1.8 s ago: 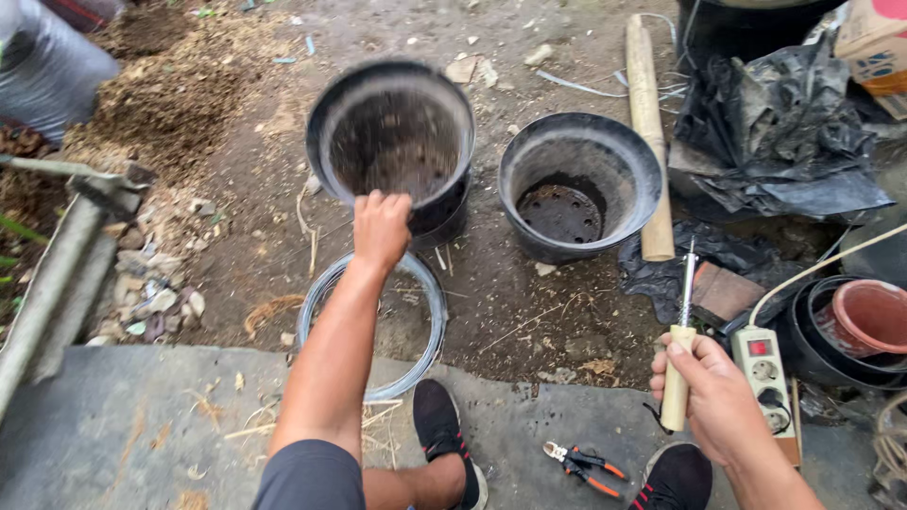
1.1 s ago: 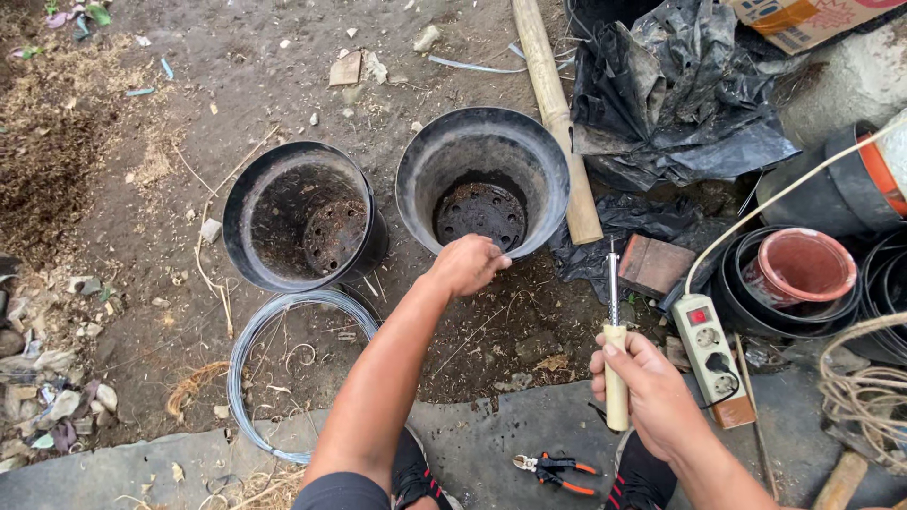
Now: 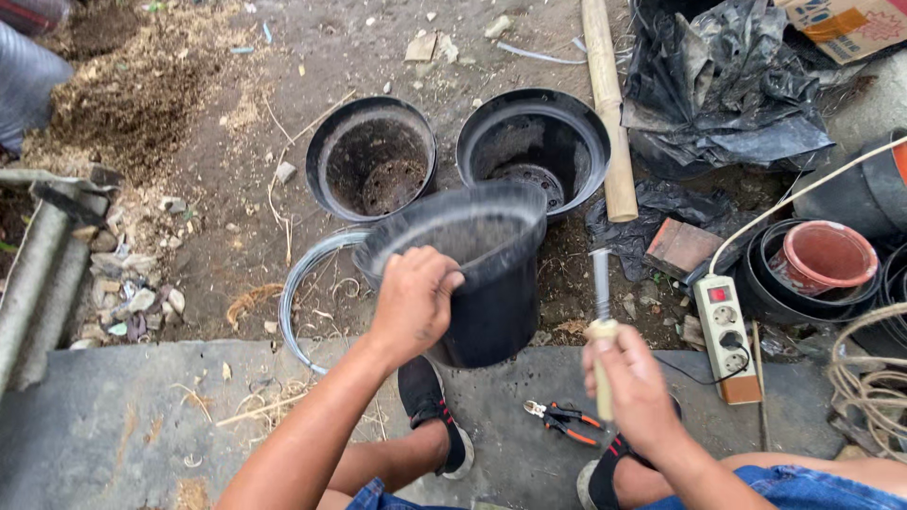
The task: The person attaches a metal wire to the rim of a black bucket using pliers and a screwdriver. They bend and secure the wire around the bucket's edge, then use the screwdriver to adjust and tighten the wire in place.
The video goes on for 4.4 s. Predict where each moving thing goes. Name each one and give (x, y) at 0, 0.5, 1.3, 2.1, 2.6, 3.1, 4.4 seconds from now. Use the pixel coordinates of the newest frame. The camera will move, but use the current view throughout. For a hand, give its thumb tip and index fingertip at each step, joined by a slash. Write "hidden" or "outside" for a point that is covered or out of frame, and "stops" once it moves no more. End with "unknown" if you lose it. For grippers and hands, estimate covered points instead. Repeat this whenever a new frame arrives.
black plastic pot with dusty grey interior: (465, 269) (483, 340) (483, 308) (477, 296) (477, 296) (481, 297) (474, 307)
soldering iron with cream handle: (602, 334) (592, 333) (563, 383) (543, 385) (542, 384) (552, 390) (634, 333)
left hand: (459, 276)/(456, 274) (452, 336)/(450, 336) (474, 329)/(478, 322) (476, 322)/(477, 314) (478, 325)/(480, 317) (484, 332)/(489, 325) (451, 354)/(455, 352)
right hand: (599, 345)/(586, 339) (571, 351)/(578, 329) (563, 386)/(556, 388) (540, 388)/(540, 398) (540, 387)/(539, 400) (549, 391)/(552, 411) (631, 342)/(641, 333)

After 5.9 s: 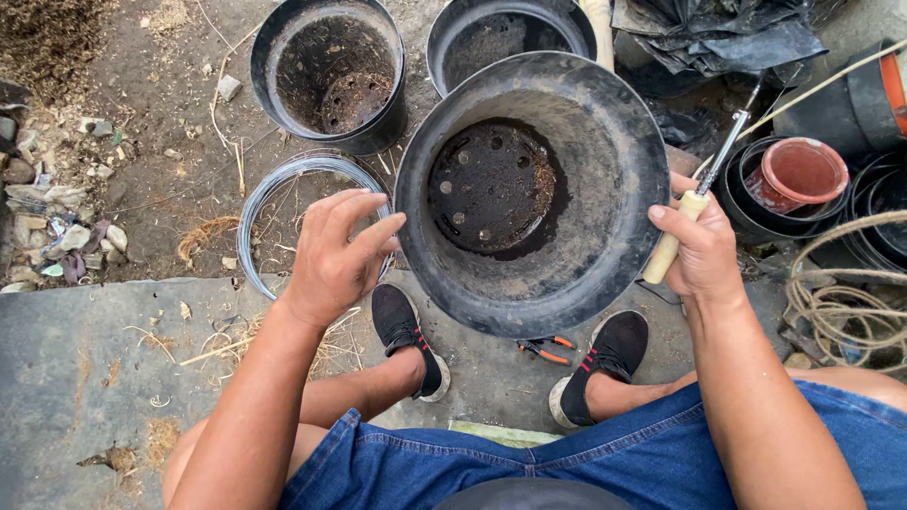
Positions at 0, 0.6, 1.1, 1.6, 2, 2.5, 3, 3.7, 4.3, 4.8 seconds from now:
black plastic pot with dusty grey interior: (529, 194) (522, 200) (519, 205) (511, 200) (503, 193) (513, 186) (505, 181) (477, 203) (478, 209) (471, 241)
soldering iron with cream handle: (693, 204) (696, 195) (692, 191) (680, 200) (682, 199) (693, 197) (671, 201) (617, 228) (599, 255) (571, 265)
left hand: (392, 244)/(398, 217) (390, 225)/(385, 185) (382, 220)/(386, 194) (369, 205)/(377, 195) (371, 210)/(373, 195) (393, 229)/(382, 202) (395, 220)/(385, 192) (360, 205)/(365, 203) (515, 315)/(515, 297) (506, 330)/(505, 324)
right hand: (655, 214)/(652, 172) (662, 196)/(639, 159) (659, 191)/(646, 167) (638, 200)/(634, 174) (648, 197)/(636, 180) (662, 196)/(654, 183) (638, 202)/(626, 181) (582, 226)/(583, 205) (569, 251)/(572, 239) (546, 266)/(555, 257)

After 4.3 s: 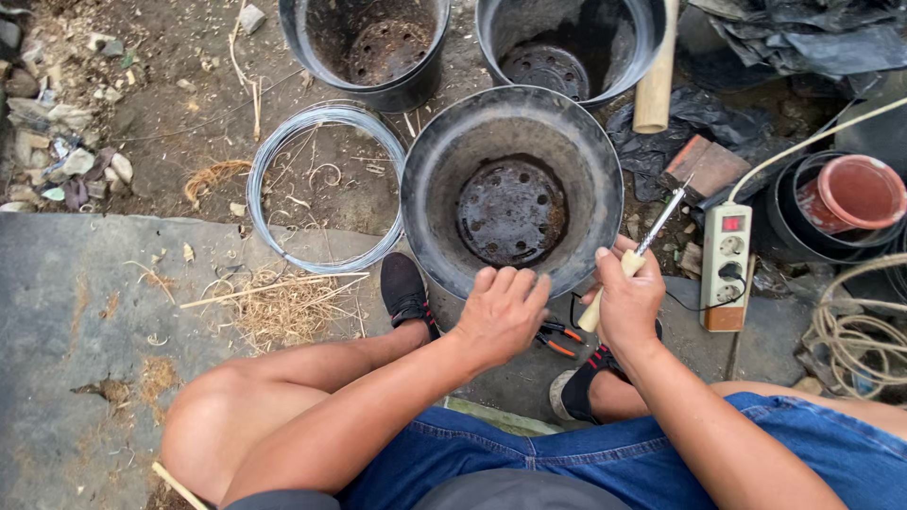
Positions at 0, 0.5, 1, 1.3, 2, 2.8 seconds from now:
black plastic pot with dusty grey interior: (512, 194) (495, 225) (494, 215) (496, 212) (503, 224) (506, 217)
soldering iron with cream handle: (633, 261) (598, 265) (596, 264) (596, 267) (587, 294) (594, 288)
left hand: (536, 313)/(540, 293) (520, 322)/(519, 316) (518, 308)/(513, 306) (516, 298)/(509, 299) (512, 327)/(513, 323) (519, 315)/(518, 313)
right hand: (602, 251)/(606, 238) (571, 262)/(581, 253) (570, 259)/(582, 253) (566, 260)/(580, 254) (560, 288)/(574, 285) (565, 281)/(578, 279)

